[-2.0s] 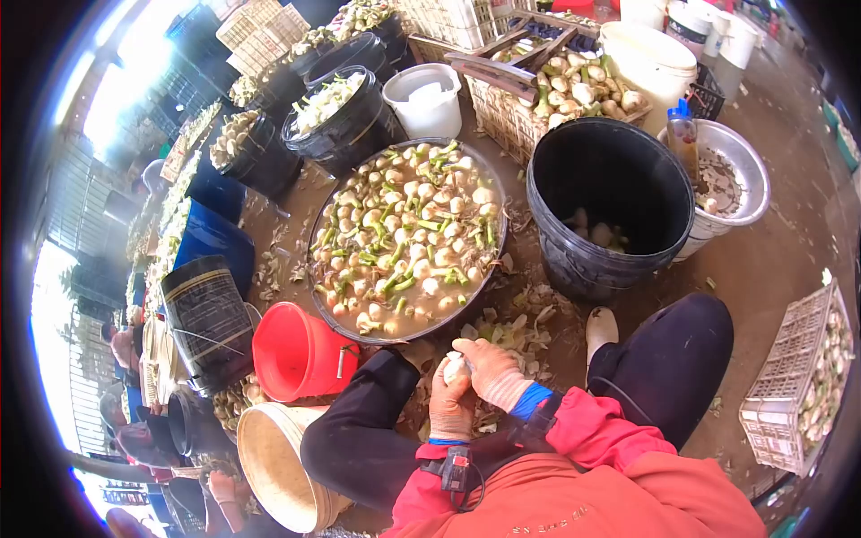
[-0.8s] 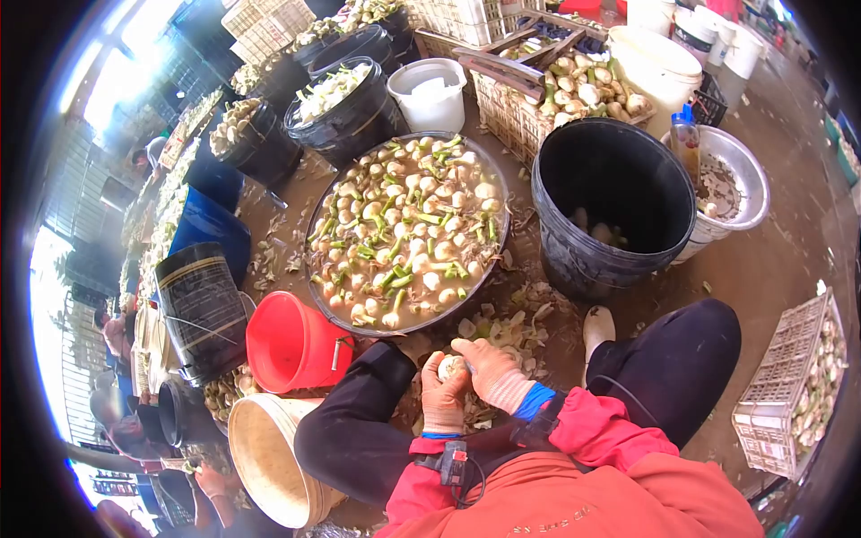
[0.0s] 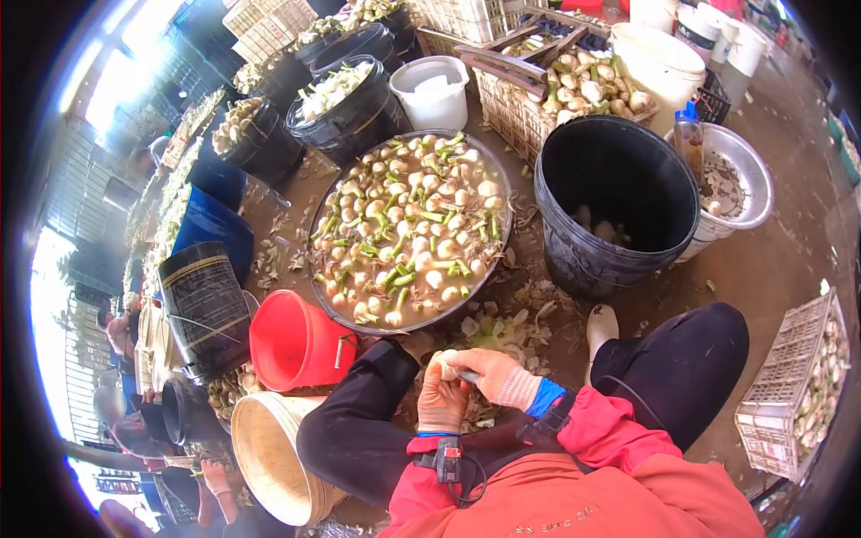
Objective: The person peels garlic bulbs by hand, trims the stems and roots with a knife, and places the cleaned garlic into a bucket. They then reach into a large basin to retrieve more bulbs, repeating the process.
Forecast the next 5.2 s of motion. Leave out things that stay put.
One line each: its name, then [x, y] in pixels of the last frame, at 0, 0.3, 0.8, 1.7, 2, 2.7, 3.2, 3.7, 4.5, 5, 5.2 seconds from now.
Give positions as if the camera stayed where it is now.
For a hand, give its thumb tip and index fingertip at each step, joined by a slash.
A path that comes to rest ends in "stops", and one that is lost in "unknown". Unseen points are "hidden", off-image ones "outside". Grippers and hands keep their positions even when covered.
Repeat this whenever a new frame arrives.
small knife: [468, 375] [494, 343] [485, 357] [486, 362] [502, 338] [485, 364] [477, 327] [480, 352] stops
white garlic bulb: [448, 363] [449, 366] [458, 365] [449, 363] [417, 352] hidden hidden hidden hidden hidden hidden
garlic bulb with thin stem: hidden hidden hidden hidden hidden [423, 265] [446, 315] [469, 364] stops
left hand: [434, 366]/[440, 353] [442, 372]/[439, 354] [461, 378]/[454, 352] [445, 382]/[435, 343] [410, 364]/[422, 351] [441, 276]/[426, 265] [437, 290]/[442, 291] [485, 372]/[457, 340] [472, 365]/[471, 346] [456, 358]/[460, 348] [445, 355]/[466, 348]
right hand: [465, 375]/[448, 363] [497, 340]/[486, 325] [489, 361]/[473, 336] [477, 361]/[469, 341] [497, 337]/[494, 332] [490, 365]/[477, 355] [476, 327]/[472, 314] [471, 349]/[464, 333] stops

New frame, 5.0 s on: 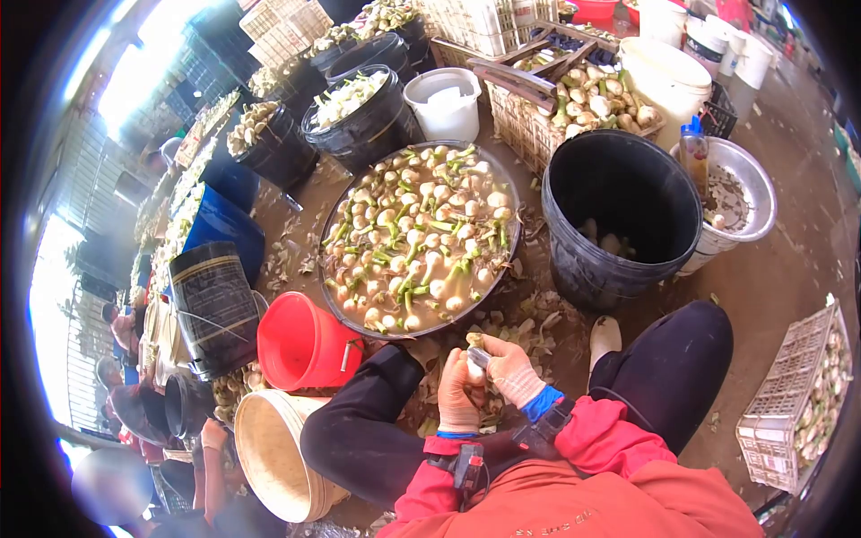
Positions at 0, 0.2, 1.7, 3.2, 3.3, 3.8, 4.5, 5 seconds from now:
small knife: [479, 356] [480, 355] [498, 337] [311, 401] [358, 354] [427, 290] [487, 338] [498, 359]
garlic bulb with thin stem: [475, 367] [470, 371] [464, 362] [259, 419] [249, 420] hidden hidden hidden
garlic bulb with long green stem: hidden hidden hidden hidden hidden hidden [440, 357] [475, 367]
left hand: [461, 362]/[466, 353] [451, 359]/[471, 353] [448, 373]/[441, 364] [479, 376]/[482, 377] [470, 379]/[478, 383] [477, 359]/[485, 371] [450, 366]/[434, 348] [494, 374]/[457, 360]
right hand: [476, 362]/[469, 338] [478, 358]/[468, 339] [489, 348]/[484, 337] [307, 402]/[291, 372] [357, 358]/[358, 357] [430, 287]/[431, 276] [489, 346]/[481, 312] [492, 355]/[484, 337]

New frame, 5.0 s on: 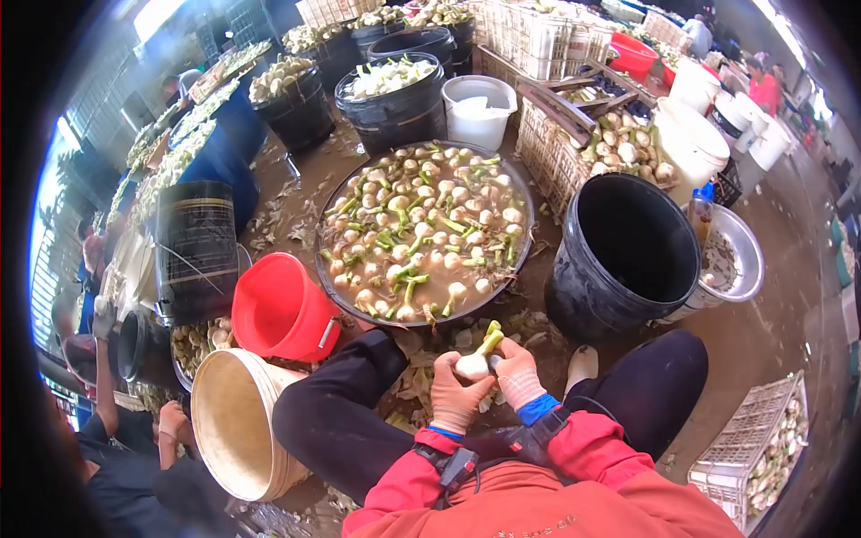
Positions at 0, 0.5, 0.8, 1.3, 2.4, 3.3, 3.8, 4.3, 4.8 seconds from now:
small knife: [495, 363] [491, 356] [493, 357] [486, 362] [480, 363] [486, 364] [477, 376] [497, 363] hidden
garlic bulb with long green stem: [472, 367] [469, 362] [468, 363] [456, 366] [474, 372] [462, 350] hidden hidden hidden
left hand: [492, 377]/[457, 356] [487, 376]/[460, 349] [451, 359]/[468, 353] [468, 368]/[445, 350] [482, 379]/[478, 349] [453, 369]/[458, 353] [417, 357]/[430, 358] [419, 360]/[420, 357] [450, 357]/[448, 354]
right hand: [490, 358]/[485, 339] [485, 354]/[480, 339] [487, 356]/[482, 337] [482, 362]/[475, 340] [471, 361]/[467, 335] [489, 362]/[483, 336] [481, 377]/[467, 358] [494, 359]/[498, 354] [445, 355]/[439, 348]

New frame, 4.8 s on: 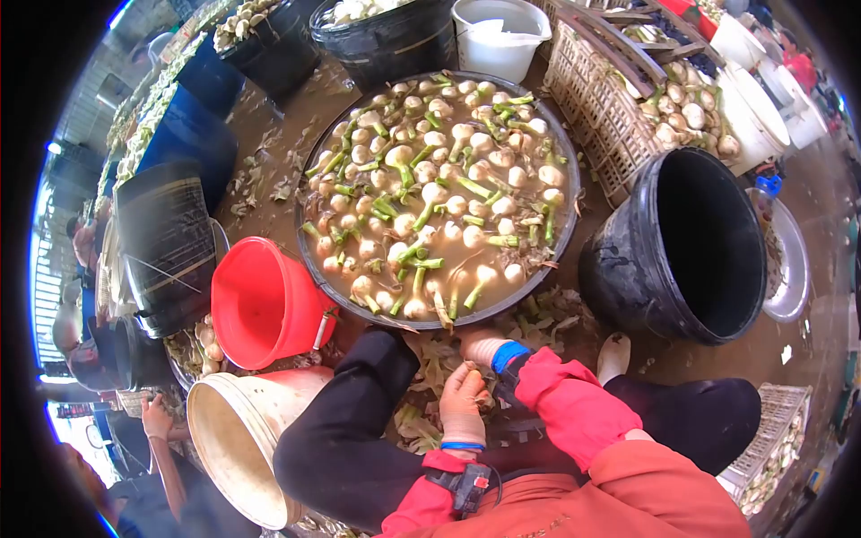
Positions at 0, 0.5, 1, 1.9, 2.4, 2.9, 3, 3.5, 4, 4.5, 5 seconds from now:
small knife: hidden hidden hidden [582, 365] [530, 388] hidden hidden hidden hidden [507, 359] [541, 411]
garlic bulb with long green stem: hidden hidden hidden [516, 440] [326, 472] hidden hidden hidden hidden hidden hidden
garlic bulb with short stem: hidden hidden hidden hidden hidden hidden hidden hidden hidden [485, 352] [514, 410]
left hand: [474, 373]/[471, 365] [463, 371]/[463, 365] [468, 371]/[461, 361] [497, 431]/[522, 422] [309, 500]/[318, 442] [466, 382]/[465, 371] [485, 381]/[484, 370] [491, 379]/[491, 368] [462, 370]/[462, 362] [467, 377]/[458, 362] [529, 426]/[504, 397]

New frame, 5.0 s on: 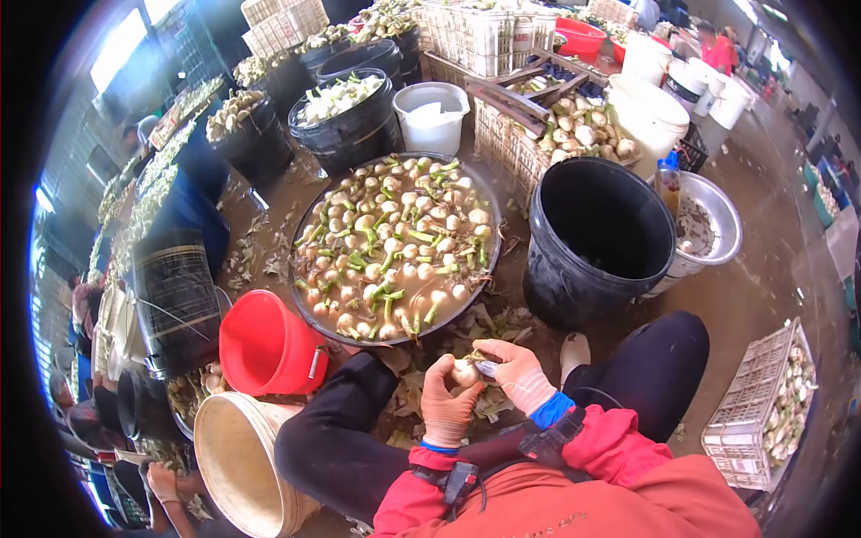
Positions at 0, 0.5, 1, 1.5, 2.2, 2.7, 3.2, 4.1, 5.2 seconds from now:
small knife: [487, 369] [481, 373] [460, 397] [461, 416] [501, 345] [465, 370] [489, 350] [478, 359] [460, 353]
garlic bulb with short stem: [464, 371] [454, 375] [444, 384] [436, 398] [438, 382] [446, 371] [436, 374] [430, 380] [442, 367]
left hand: [482, 386]/[454, 361] [443, 377]/[447, 364] [423, 371]/[438, 358] [389, 370]/[419, 368] [419, 370]/[435, 363] [454, 379]/[443, 363] [426, 376]/[428, 361] [410, 371]/[420, 369] [421, 369]/[426, 360]
right hand: [481, 365]/[475, 344] [477, 370]/[466, 352] [451, 397]/[446, 379] [469, 417]/[456, 412] [494, 341]/[492, 331] [461, 373]/[455, 346] [491, 350]/[481, 334] [471, 359]/[461, 338] [455, 353]/[449, 339]

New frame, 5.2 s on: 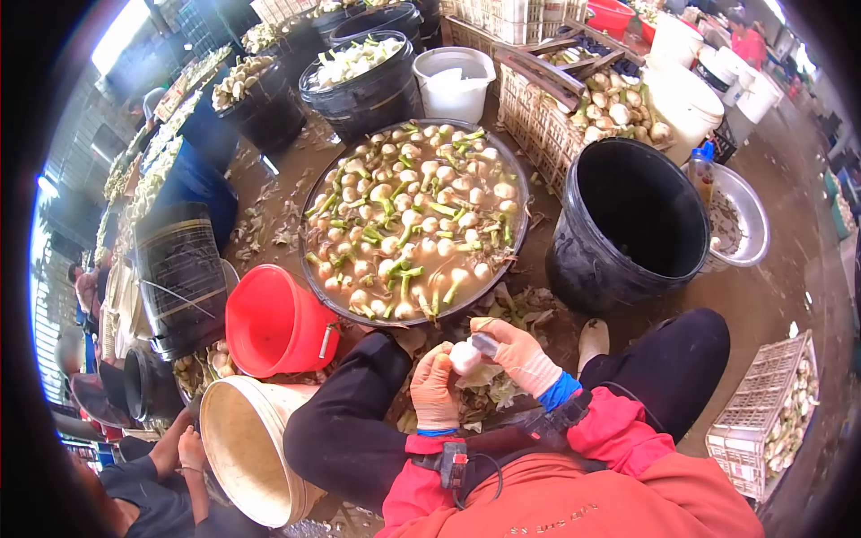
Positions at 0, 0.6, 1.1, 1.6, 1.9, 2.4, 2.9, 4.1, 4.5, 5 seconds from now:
small knife: [484, 344] [494, 379] [485, 359] [473, 332] [491, 353] [487, 359] [483, 365] [490, 373] [493, 365] [537, 320]
garlic bulb with short stem: [464, 358] [273, 409] hidden hidden hidden hidden hidden hidden hidden hidden
garlic bulb with green stem: [459, 277] [459, 277] [456, 308] [454, 343] [474, 358] [469, 365] [457, 370] [471, 375] [465, 367] [432, 362]
left hand: [441, 359]/[446, 349] [282, 423]/[270, 385] [427, 336]/[439, 333] [472, 358]/[441, 328] [496, 376]/[469, 347] [433, 365]/[468, 349] [420, 362]/[461, 355] [496, 392]/[465, 344] [453, 363]/[447, 348] [408, 362]/[429, 350]
right hand: [479, 344]/[473, 328] [500, 381]/[486, 374] [452, 286]/[445, 284] [464, 341]/[458, 320] [487, 351]/[485, 326] [489, 359]/[476, 335] [485, 372]/[471, 350] [492, 373]/[478, 359] [493, 370]/[478, 352] [528, 319]/[523, 301]

